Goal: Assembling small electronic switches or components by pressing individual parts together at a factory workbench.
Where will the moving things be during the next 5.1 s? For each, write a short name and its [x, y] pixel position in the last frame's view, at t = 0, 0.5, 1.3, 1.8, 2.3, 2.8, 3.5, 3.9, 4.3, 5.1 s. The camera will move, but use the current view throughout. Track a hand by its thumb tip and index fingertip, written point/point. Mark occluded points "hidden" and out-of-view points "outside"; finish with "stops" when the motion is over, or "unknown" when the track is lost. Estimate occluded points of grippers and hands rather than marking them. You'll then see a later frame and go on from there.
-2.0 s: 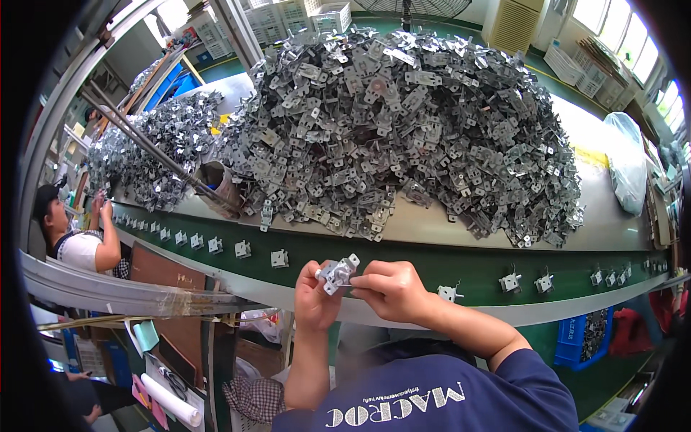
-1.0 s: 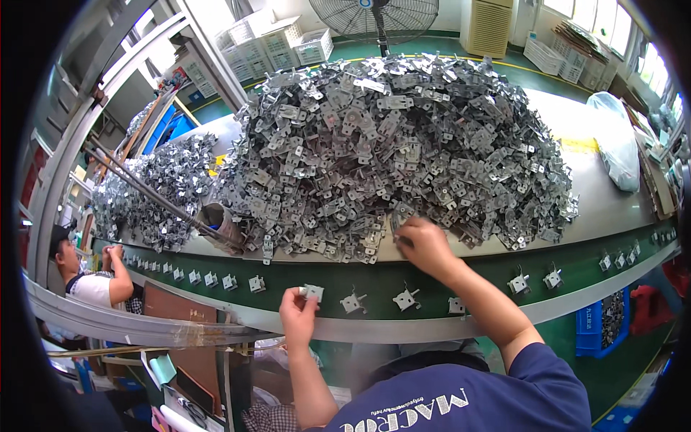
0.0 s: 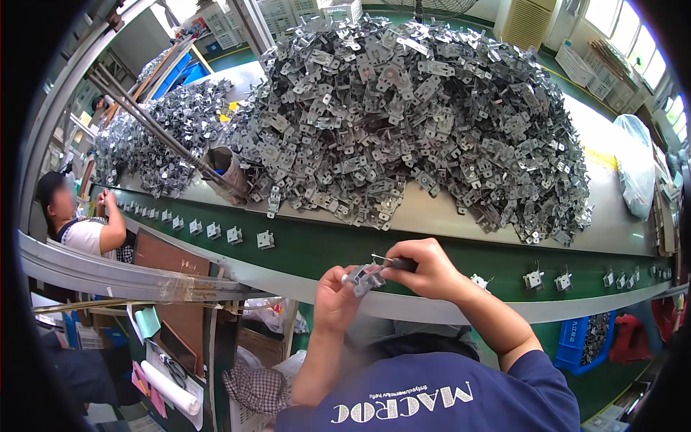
square metal switch: [358, 280] [371, 282] [388, 277] [370, 274] [364, 268] [383, 255] [393, 265] stops
square metal switch: [266, 240] [266, 240] [266, 240] [266, 240] [266, 240] [266, 240] [330, 268] [347, 282] [355, 287] [344, 277]
small dark-handled screwdriver: [398, 262] [404, 260] [410, 271] [411, 277] [372, 283] [437, 220] [426, 218] [408, 255] [397, 265] [371, 286]
flat metal bracket: [369, 281] [379, 287] [385, 289] [364, 277] [362, 271] hidden hidden hidden hidden hidden
flat metal bracket: hidden hidden hidden hidden [407, 214] [414, 214] [405, 220] [377, 281] [367, 293] [349, 278]
left hand: [347, 284]/[345, 284] [361, 295]/[355, 293] [378, 294]/[366, 289] [353, 281]/[350, 278] [344, 275]/[340, 275] [369, 270]/[360, 271] [341, 266]/[336, 266] [353, 282]/[350, 283] [364, 293]/[356, 288] [339, 277]/[336, 276]
right hand: [387, 274]/[391, 264] [389, 276]/[394, 270] [397, 282]/[400, 275] [393, 281]/[394, 267] [381, 290]/[378, 283] [432, 223]/[430, 213] [420, 225]/[425, 210] [397, 265]/[401, 255] [385, 276]/[389, 268] [378, 295]/[378, 287]

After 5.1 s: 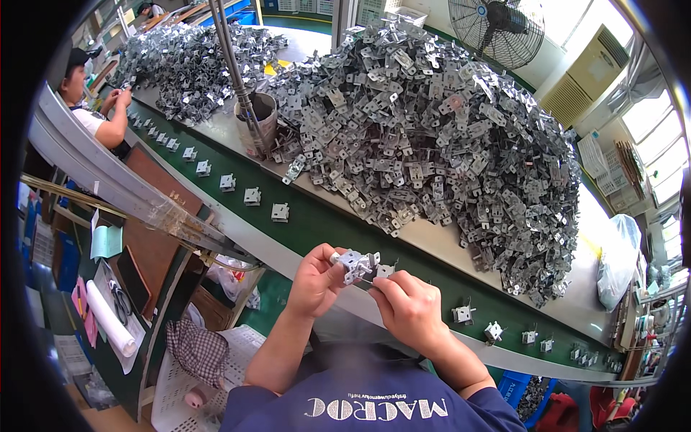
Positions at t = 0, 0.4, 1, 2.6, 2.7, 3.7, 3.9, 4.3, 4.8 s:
square metal switch: [351, 265] [370, 267] [424, 292] stops
square metal switch: [280, 213] [280, 213] hidden [385, 272] [384, 271] [366, 269] [357, 264] [357, 264] [364, 261]
small dark-handled screwdriver: [371, 282] [380, 283] hidden [407, 267] [404, 268] [402, 270] [378, 284] [363, 283] [407, 241]
flat metal bracket: [361, 267] [377, 269] hidden hidden hidden hidden hidden hidden hidden
flat metal bracket: hidden hidden hidden [377, 279] [375, 280] [366, 273] [357, 266] [356, 267] hidden
left hand: [341, 264]/[337, 262] [356, 264]/[352, 263] [311, 230]/[307, 228] [361, 274]/[356, 270] [363, 273]/[357, 270] [349, 276]/[341, 272] [337, 266]/[334, 264] [337, 264]/[330, 263] [351, 267]/[344, 268]
right hand: [375, 293]/[379, 285] [382, 290]/[386, 282] [407, 228]/[408, 222] [391, 271]/[395, 264] [389, 273]/[393, 266] [383, 279]/[393, 264] [376, 292]/[382, 283] [370, 290]/[374, 285] [396, 244]/[404, 232]

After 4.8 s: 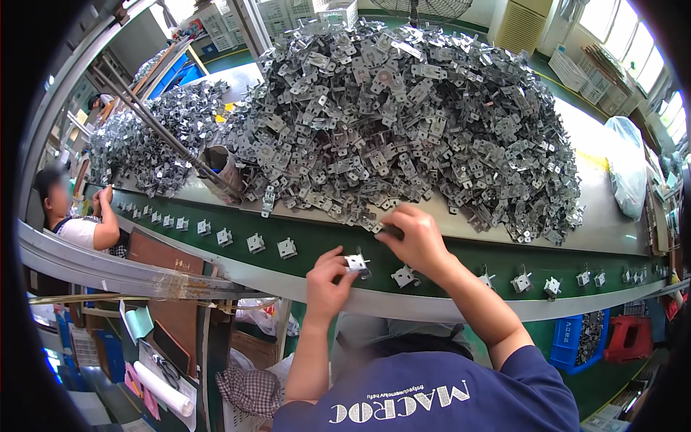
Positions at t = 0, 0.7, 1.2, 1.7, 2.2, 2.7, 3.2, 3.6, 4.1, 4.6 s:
square metal switch: [355, 264] [389, 281] stops
square metal switch: [286, 248] [305, 252] [321, 277] [337, 280] [325, 282] [307, 263] [323, 271] [349, 263] [344, 265] [344, 265]
square metal switch: [256, 243] [256, 243] [256, 243] [256, 243] [256, 243] [256, 243] [256, 243] [256, 243] [274, 260] [285, 268]
small dark-handled screwdriver: [392, 230] [408, 203] [401, 224] [373, 252] [370, 252] [338, 278] [350, 283] [408, 238] [402, 237] [450, 208]
flat metal bracket: hidden [381, 209] [368, 238] [355, 281] [348, 287] [324, 264] [339, 272] hidden hidden hidden
flat metal bracket: hidden hidden [342, 244] [377, 263] stops
left hand: [351, 272]/[344, 275] [308, 259]/[301, 250] [315, 276]/[315, 280] [336, 284]/[334, 283] [332, 287]/[327, 284] [298, 268]/[302, 265] [316, 273]/[315, 275] [346, 269]/[341, 274] [297, 260]/[289, 251] [313, 264]/[305, 256]
right hand: [382, 236]/[385, 222] [399, 206]/[404, 196] [388, 232]/[392, 215] [365, 268]/[363, 252] [358, 267]/[361, 251] [346, 287]/[345, 277] [356, 289]/[352, 281] [398, 247]/[399, 231] [410, 240]/[403, 233] [444, 214]/[450, 205]

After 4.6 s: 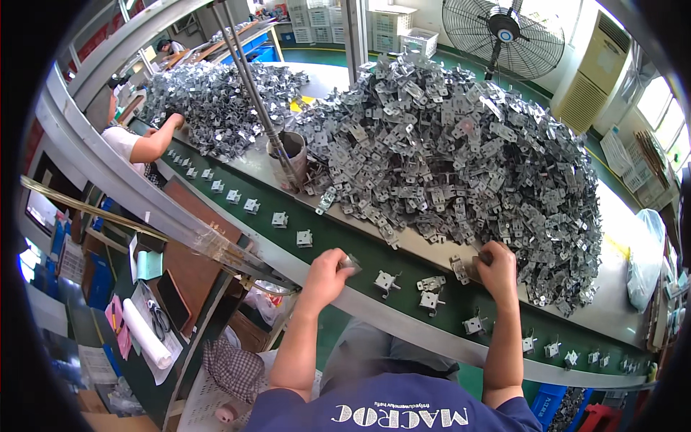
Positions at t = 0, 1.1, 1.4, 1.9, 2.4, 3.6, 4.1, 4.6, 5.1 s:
square metal switch: [350, 264] [382, 289] [378, 284] [388, 281] [396, 293] [383, 283] [378, 286] [392, 285] [388, 288]
square metal switch: [304, 239] [304, 239] [304, 239] [304, 239] [304, 239] [304, 239] [304, 239] [304, 239] [357, 264]
small dark-handled screwdriver: [485, 257] [473, 260] [478, 259] [428, 283] [429, 277] [400, 302] [395, 303] [472, 289] [466, 274]
flat metal bracket: [461, 269] [461, 260] [460, 263] [404, 295] [407, 297] [390, 286] [387, 289] hidden hidden
flat metal bracket: [431, 283] [431, 283] [431, 283] [431, 283] [431, 283] [431, 283] [431, 283] [472, 302] [458, 275]
left hand: [347, 270]/[343, 261] [381, 282]/[382, 289] [376, 281]/[380, 286] [381, 289]/[377, 289] [389, 301]/[383, 298] [370, 283]/[370, 281] [368, 286]/[363, 287] [383, 290]/[378, 290] [343, 265]/[344, 254]
right hand: [478, 261]/[486, 255] [469, 264]/[473, 250] [466, 267]/[478, 254] [418, 292]/[421, 282] [412, 287]/[416, 280] [403, 308]/[405, 300] [397, 311]/[398, 302] [471, 296]/[473, 286] [462, 277]/[467, 272]

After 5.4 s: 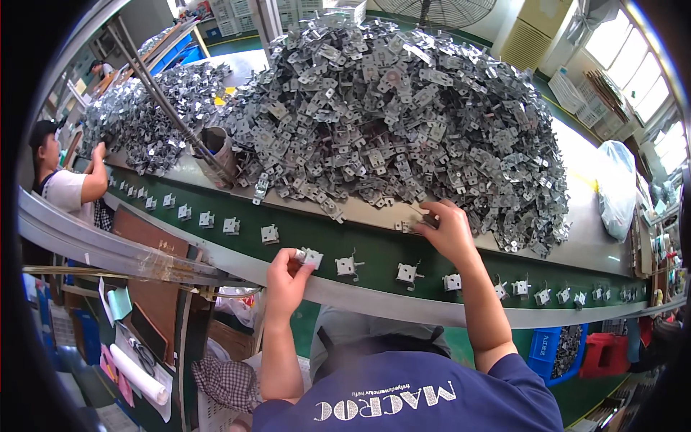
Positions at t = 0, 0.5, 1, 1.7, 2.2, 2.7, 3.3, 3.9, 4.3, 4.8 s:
square metal switch: [311, 258] [338, 271] [340, 274] [329, 267] [337, 262] [342, 264] stops
square metal switch: [270, 233] [270, 233] [270, 233] [270, 233] [270, 233] [270, 233] [315, 251] [327, 284] [343, 280] [325, 267]
small dark-handled screwdriver: [429, 219] [395, 254] [381, 256] [360, 282] [363, 280] [408, 210] [420, 217] [383, 255] [385, 262] [355, 277]
flat metal bracket: [409, 226] [368, 272] [356, 281] [342, 266] [347, 265] hidden hidden hidden hidden hidden
flat metal bracket: hidden hidden hidden hidden hidden hidden [401, 205] [357, 281] [360, 284] [342, 264]
left hand: [310, 262]/[303, 260] [334, 276]/[333, 277] [342, 284]/[339, 281] [325, 267]/[325, 266] [332, 265]/[328, 265] [336, 254]/[330, 259] [321, 255]/[314, 252] [332, 280]/[330, 277] [346, 282]/[340, 280] [318, 263]/[319, 262]
right hand: [417, 225]/[427, 213] [382, 265]/[387, 258] [367, 269]/[371, 261] [359, 289]/[363, 281] [360, 286]/[362, 278] [408, 211]/[408, 204] [409, 220]/[421, 217] [368, 271]/[379, 266] [367, 271]/[379, 268] [359, 286]/[361, 278]

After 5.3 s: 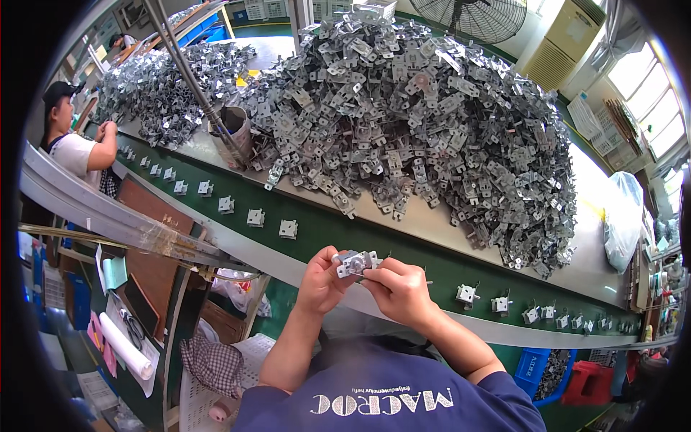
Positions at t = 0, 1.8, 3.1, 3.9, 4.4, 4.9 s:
square metal switch: [349, 262] [397, 275] stops
square metal switch: [288, 229] [350, 269] [366, 277] [349, 265] [357, 263] [357, 263]
square metal switch: [256, 218] [256, 218] [256, 218] [256, 218] [256, 218] [311, 242]
small dark-handled screwdriver: [367, 278] [429, 222] [400, 267] [367, 282] [399, 223] [411, 237]
flat metal bracket: hidden [416, 221] [375, 282] [358, 267] hidden hidden
left hand: [338, 260]/[337, 261] [337, 263]/[336, 267] [361, 281]/[352, 279] [338, 266]/[333, 264] [344, 260]/[338, 261] [313, 246]/[307, 234]
right hand: [368, 284]/[368, 276] [429, 225]/[430, 205] [384, 273]/[391, 267] [371, 285]/[373, 279] [399, 229]/[399, 212] [404, 241]/[405, 217]

